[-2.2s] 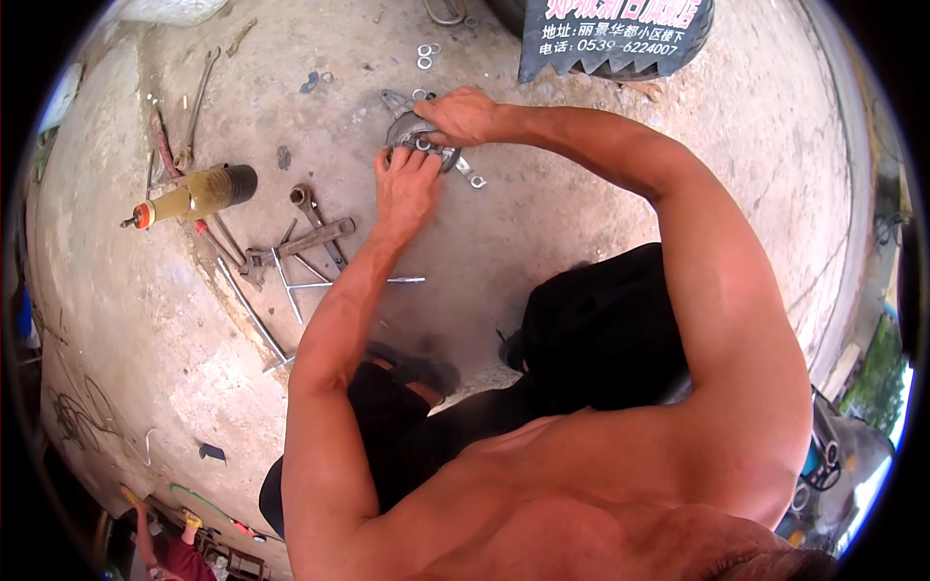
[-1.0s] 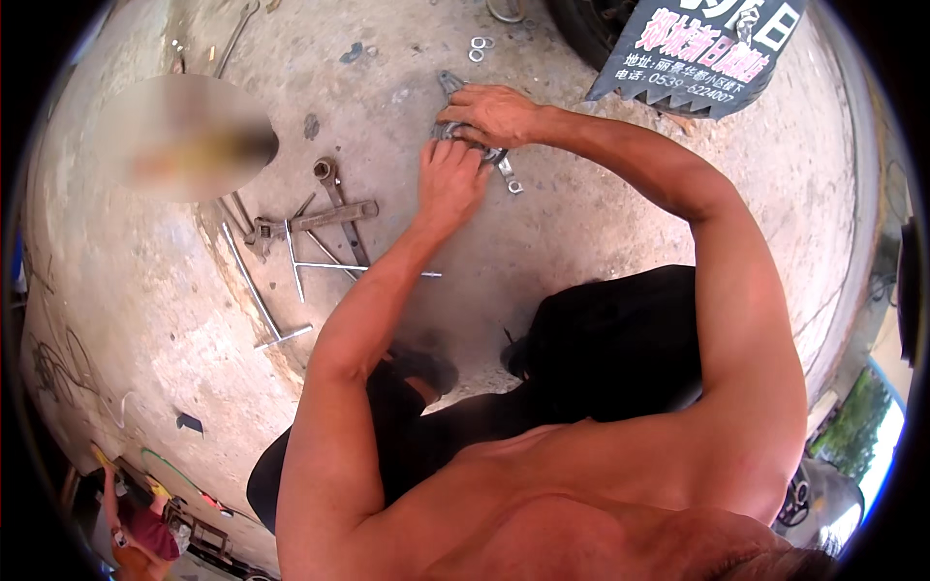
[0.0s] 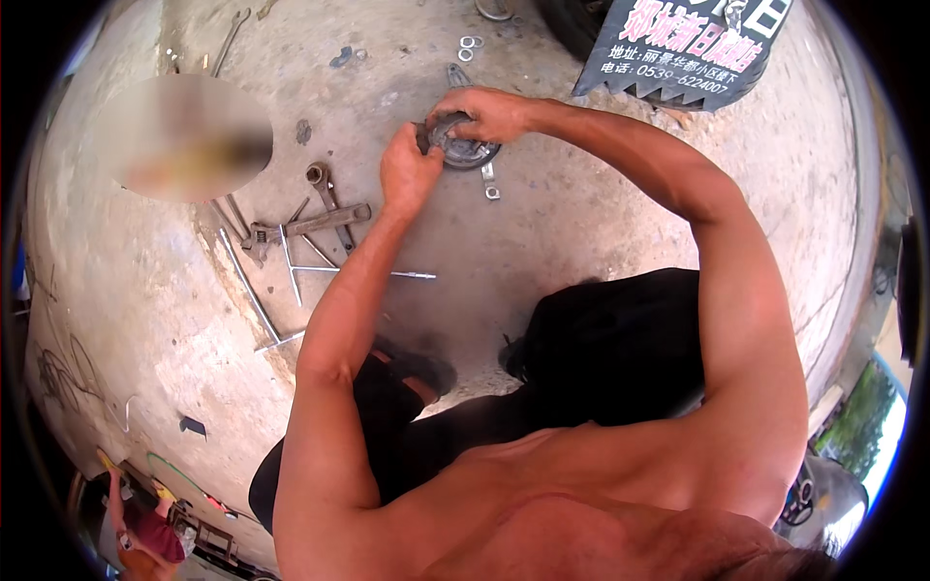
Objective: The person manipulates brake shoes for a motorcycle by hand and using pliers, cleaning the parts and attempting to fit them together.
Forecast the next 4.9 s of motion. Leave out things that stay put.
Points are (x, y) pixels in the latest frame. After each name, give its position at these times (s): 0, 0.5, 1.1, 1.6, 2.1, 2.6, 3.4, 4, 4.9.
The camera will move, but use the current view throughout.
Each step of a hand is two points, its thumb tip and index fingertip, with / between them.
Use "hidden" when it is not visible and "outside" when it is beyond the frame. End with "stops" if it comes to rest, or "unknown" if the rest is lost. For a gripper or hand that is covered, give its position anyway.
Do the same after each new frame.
pair of curved brake shoes: (446, 131) (447, 121) (464, 93) (476, 86) (466, 89) (465, 90) (461, 93) (464, 95) (467, 121)
left hand: (443, 151)/(421, 136) (445, 133)/(431, 123) (440, 109)/(434, 104) (460, 106)/(450, 96) (449, 110)/(446, 99) (454, 107)/(450, 100) (457, 103)/(450, 100) (459, 106)/(452, 104) (459, 136)/(453, 135)
right hand: (452, 133)/(430, 125) (466, 132)/(441, 118) (483, 80)/(484, 60) (489, 81)/(492, 58) (476, 64)/(477, 55) (476, 63)/(481, 52) (468, 66)/(487, 47) (467, 76)/(479, 56) (464, 111)/(476, 98)

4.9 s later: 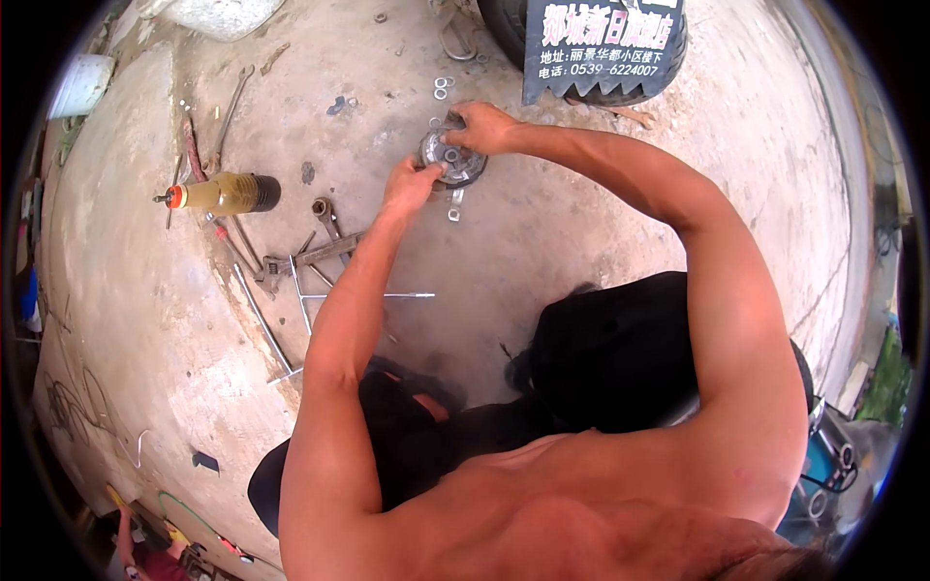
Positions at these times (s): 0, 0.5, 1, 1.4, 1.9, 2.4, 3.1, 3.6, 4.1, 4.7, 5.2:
left hand: (443, 166)/(438, 166) (439, 169)/(429, 173) (436, 170)/(421, 176) (437, 170)/(420, 175) (438, 169)/(419, 173) (440, 171)/(417, 171) (440, 171)/(416, 172) (446, 161)/(437, 164) (452, 144)/(449, 147) (450, 151)/(449, 138) (445, 151)/(444, 142)
right hand: (444, 141)/(453, 130) (442, 149)/(443, 131) (459, 160)/(455, 134) (464, 173)/(464, 154) (470, 170)/(474, 154) (470, 170)/(485, 162) (469, 172)/(472, 156) (450, 145)/(458, 129) (462, 134)/(455, 134) (455, 143)/(449, 147) (457, 146)/(452, 153)

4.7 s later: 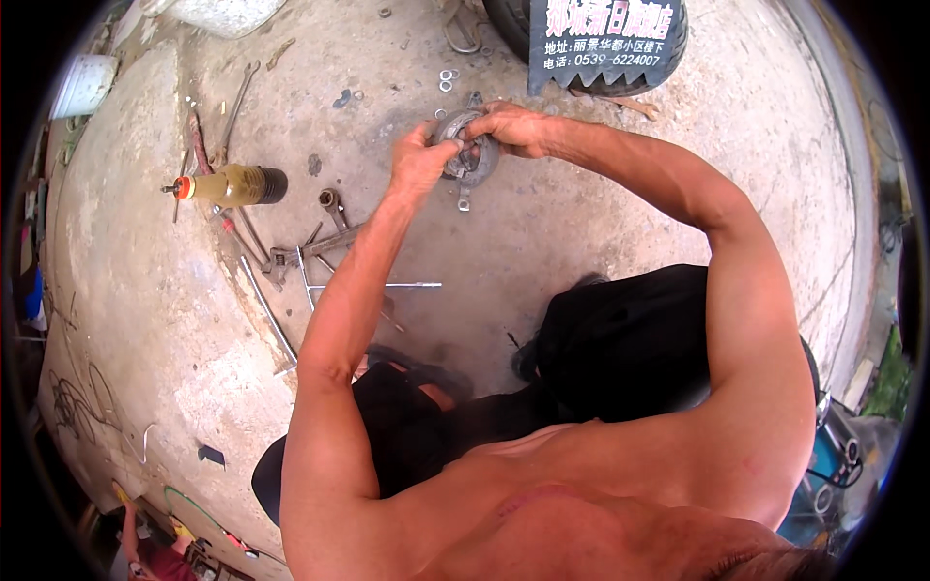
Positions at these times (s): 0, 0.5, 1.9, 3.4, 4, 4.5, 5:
pair of curved brake shoes: (465, 142) (459, 146) (451, 134) (452, 137) (460, 143) (445, 140) (408, 108)
left hand: (455, 140)/(454, 127) (450, 140)/(449, 132) (440, 124)/(444, 137) (441, 134)/(425, 144) (443, 137)/(444, 146) (432, 138)/(425, 127) (401, 92)/(397, 93)
right hand: (460, 132)/(454, 136) (462, 135)/(457, 143) (457, 118)/(465, 124) (458, 124)/(467, 116) (469, 142)/(470, 140) (464, 137)/(453, 115) (425, 108)/(418, 89)

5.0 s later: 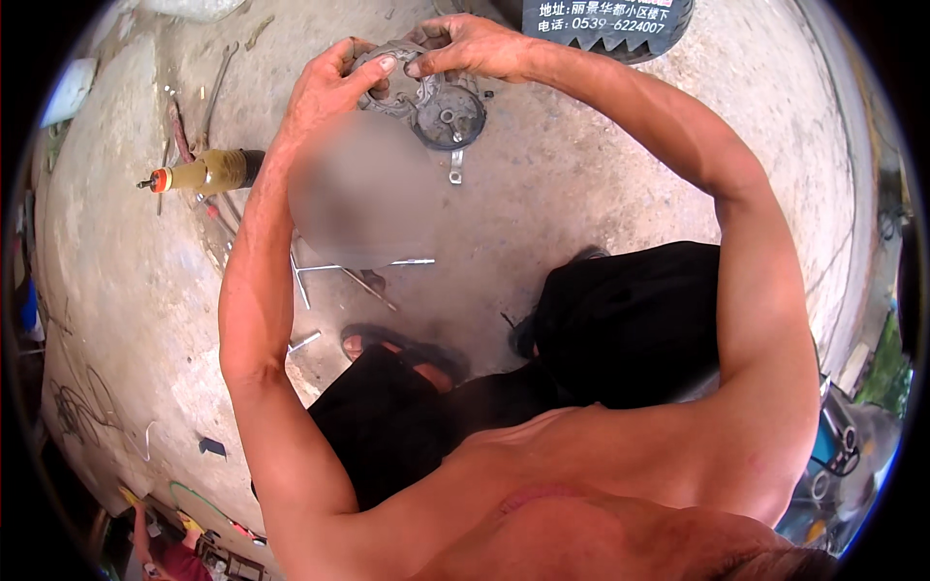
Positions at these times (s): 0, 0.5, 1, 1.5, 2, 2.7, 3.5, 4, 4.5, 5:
pair of curved brake shoes: (392, 78) (294, 169) (286, 210) (301, 184) (252, 170) (263, 173) (340, 187) (342, 200) (357, 202) (358, 203)
round brake backing plate with lever: (449, 118) (449, 118) (424, 127) (499, 153) (460, 169) stops
left hand: (384, 61)/(380, 63) (280, 157)/(279, 154) (271, 198)/(272, 193) (280, 174)/(284, 171) (223, 158)/(231, 158) (226, 161)/(239, 160) (300, 184)/(307, 168) (313, 176)/(321, 174) (336, 184)/(338, 177) (346, 196)/(340, 168)
right hand: (411, 77)/(403, 59) (480, 110)/(490, 93) (488, 100)/(490, 93) (550, 124)/(552, 127) (548, 112)/(542, 102) (501, 125)/(493, 121) (357, 167)/(341, 180) (365, 204)/(355, 196) (399, 229)/(380, 209) (397, 232)/(376, 214)

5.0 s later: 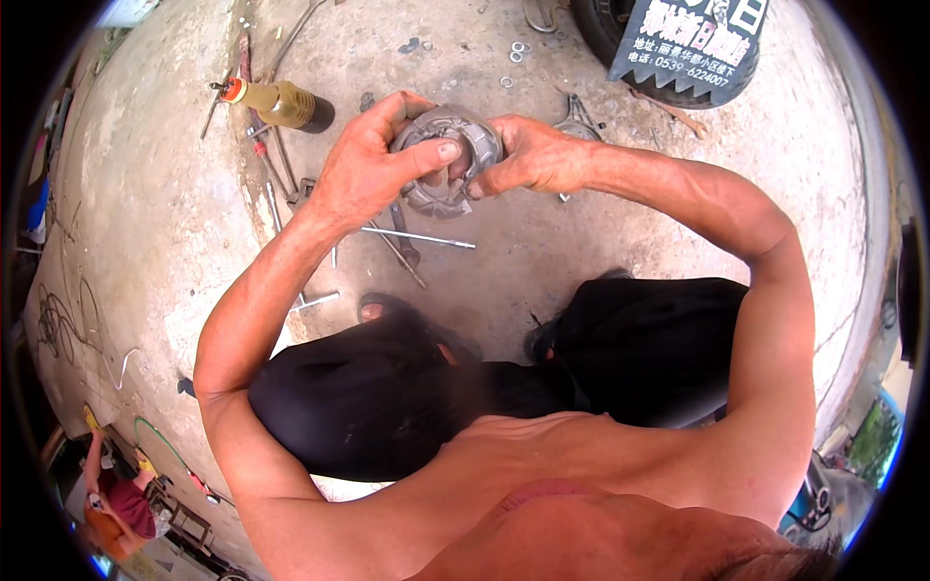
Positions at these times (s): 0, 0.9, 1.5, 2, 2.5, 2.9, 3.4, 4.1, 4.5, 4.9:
pair of curved brake shoes: (448, 158) (459, 121) (451, 131) (445, 124) (445, 119) (450, 131) (453, 125) (466, 139) (461, 140) (460, 143)
left hand: (448, 144)/(439, 122) (447, 155)/(451, 140) (439, 158)/(439, 137) (441, 148)/(442, 122) (441, 143)/(441, 118) (447, 157)/(446, 135) (445, 151)/(444, 138) (453, 157)/(451, 146) stops
right hand: (475, 196)/(456, 175) (467, 163)/(458, 148) (469, 170)/(457, 152) (461, 162)/(448, 131) (454, 150)/(447, 122) (477, 160)/(460, 144) (495, 129)/(470, 95) (478, 124)/(478, 106) (471, 130)/(474, 109) (470, 134)/(475, 113)

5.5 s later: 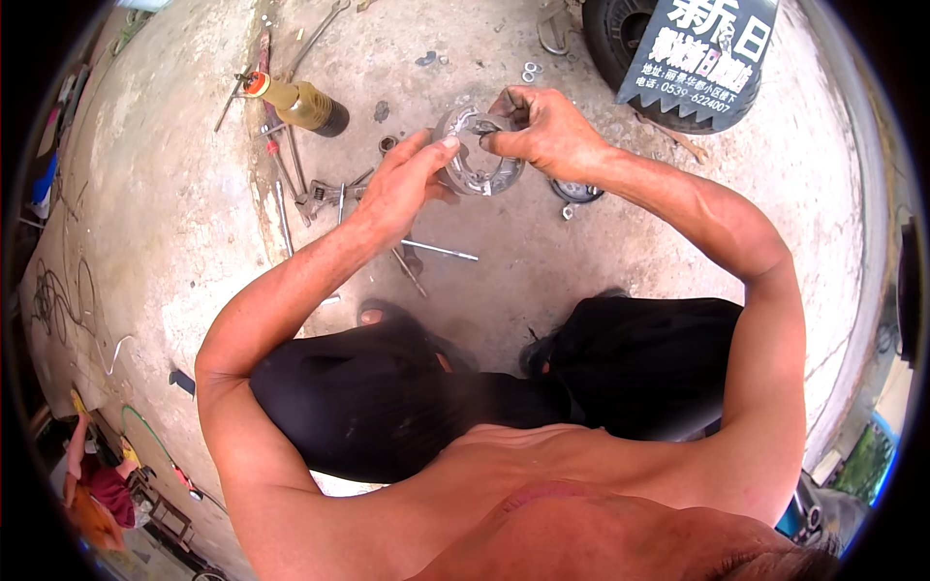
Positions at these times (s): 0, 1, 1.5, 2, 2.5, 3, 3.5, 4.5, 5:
pair of curved brake shoes: (480, 151) (481, 147) (477, 150) (458, 144) (484, 164) (466, 165) (436, 148) outside outside
left hand: (442, 139)/(455, 144) (439, 132)/(462, 145) (381, 145)/(389, 159) (328, 149)/(333, 159) (340, 188)/(339, 197) (270, 213)/(269, 219) (234, 222)/(235, 224) outside outside
right hand: (488, 143)/(492, 127) (496, 138)/(497, 121) (485, 138)/(488, 120) (464, 131)/(465, 112) (483, 152)/(486, 139) (474, 153)/(478, 142) (439, 134)/(444, 122) outside outside

